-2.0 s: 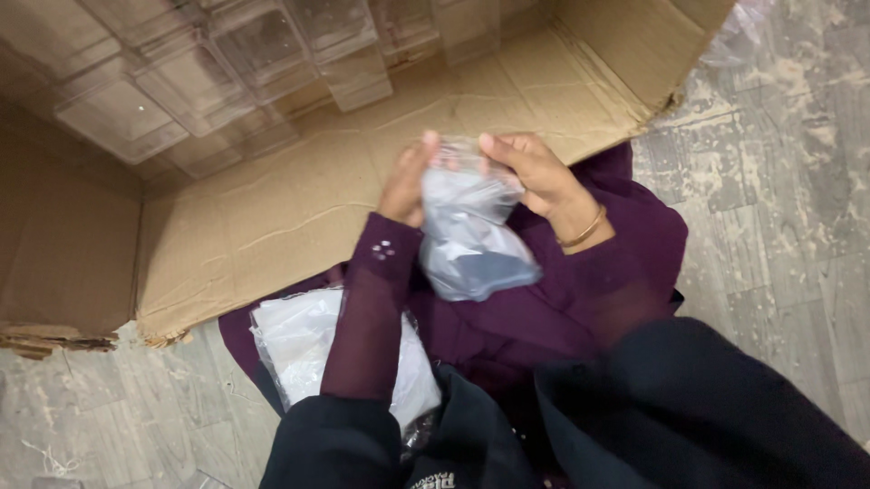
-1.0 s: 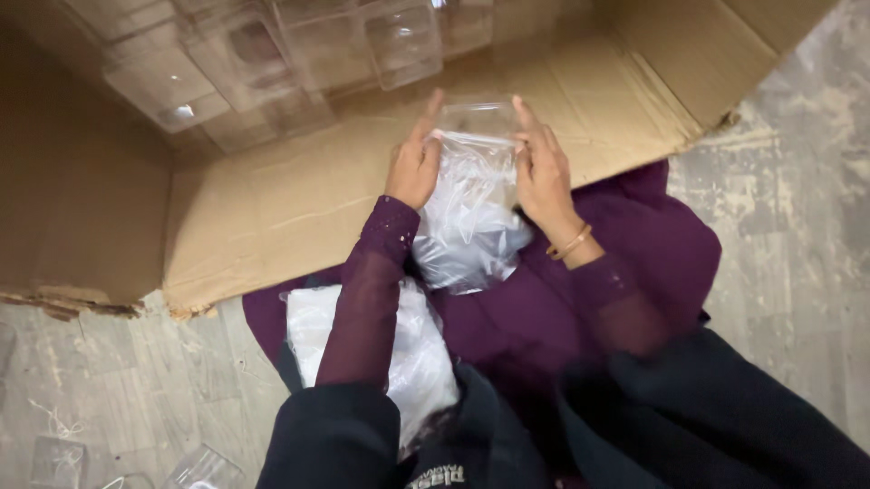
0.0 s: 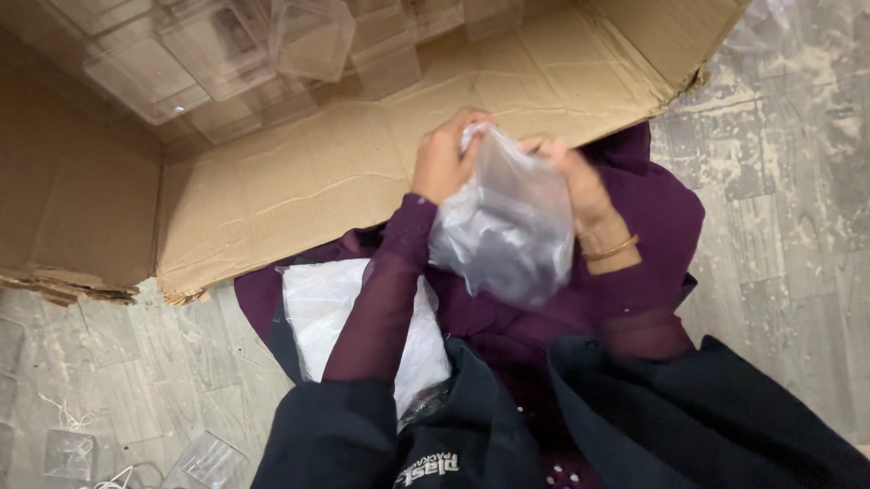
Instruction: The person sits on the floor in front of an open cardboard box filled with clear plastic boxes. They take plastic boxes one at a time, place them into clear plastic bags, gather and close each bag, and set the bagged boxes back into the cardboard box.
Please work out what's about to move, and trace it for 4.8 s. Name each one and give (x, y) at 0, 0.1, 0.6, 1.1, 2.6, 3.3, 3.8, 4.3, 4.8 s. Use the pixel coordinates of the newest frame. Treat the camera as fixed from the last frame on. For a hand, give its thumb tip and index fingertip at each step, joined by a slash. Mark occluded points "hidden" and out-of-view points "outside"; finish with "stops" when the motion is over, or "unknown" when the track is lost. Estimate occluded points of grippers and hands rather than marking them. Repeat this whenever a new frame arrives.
bunch of clear plastic bags: (465, 224) (464, 230) (483, 216) (487, 216) (445, 175) (484, 215) (491, 206) (490, 204) (487, 200)
clear plastic box: (521, 217) (502, 257) (769, 88) (761, 25) (761, 25) (761, 25) (761, 25) hidden hidden
clear plastic box: (311, 38) (311, 38) (311, 38) (311, 38) (437, 94) (540, 212) (713, 121) (766, 44) (771, 38)
left hand: (482, 133)/(485, 125) (503, 127)/(507, 119) (482, 123)/(491, 120) (484, 127)/(495, 117) (398, 98)/(405, 96) (511, 132)/(510, 130) (503, 121)/(507, 121) (503, 130)/(515, 123) (479, 132)/(489, 119)
right hand: (545, 156)/(519, 158) (530, 186)/(501, 186) outside (636, 94)/(636, 74) (491, 90)/(475, 60) (574, 170)/(538, 168) (774, 115)/(758, 107) (766, 85)/(786, 68) (512, 143)/(511, 132)

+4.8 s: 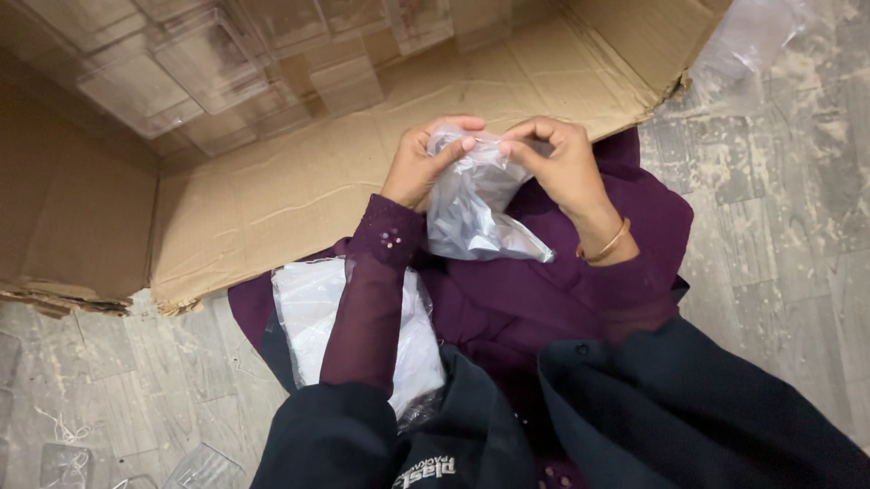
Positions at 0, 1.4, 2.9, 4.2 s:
bunch of clear plastic bags: (478, 204) (448, 203) (488, 237) (421, 143)
clear plastic box: (347, 84) (443, 130) (719, 76) (719, 76)
left hand: (468, 138)/(478, 125) (402, 130)/(407, 125) (485, 148)/(492, 125) (401, 24)/(397, 2)
right hand: (501, 147)/(500, 137) (492, 112)/(488, 99) (602, 103)/(627, 57) outside

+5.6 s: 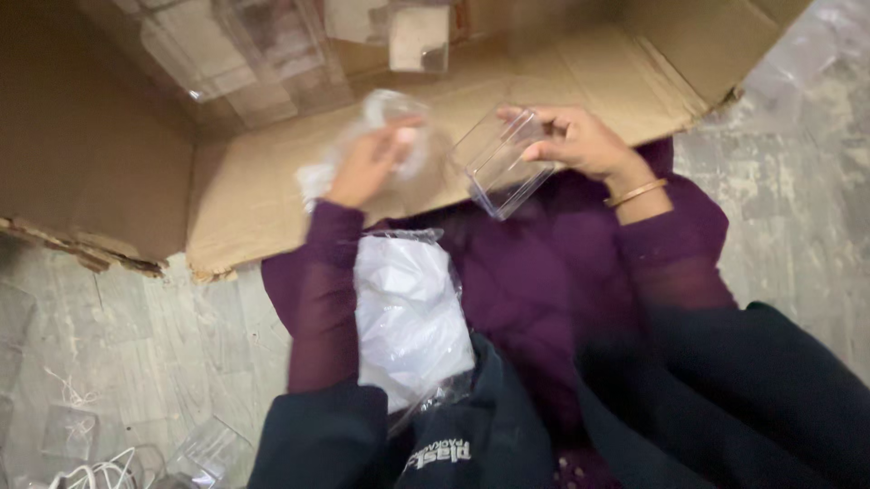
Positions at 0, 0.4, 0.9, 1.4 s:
bunch of clear plastic bags: (356, 156) (388, 166) stops
left hand: (409, 134)/(423, 118) (482, 165)/(477, 155) stops
right hand: (525, 158)/(506, 119) (521, 181)/(532, 130) (505, 221)/(553, 123) (496, 208)/(541, 108)

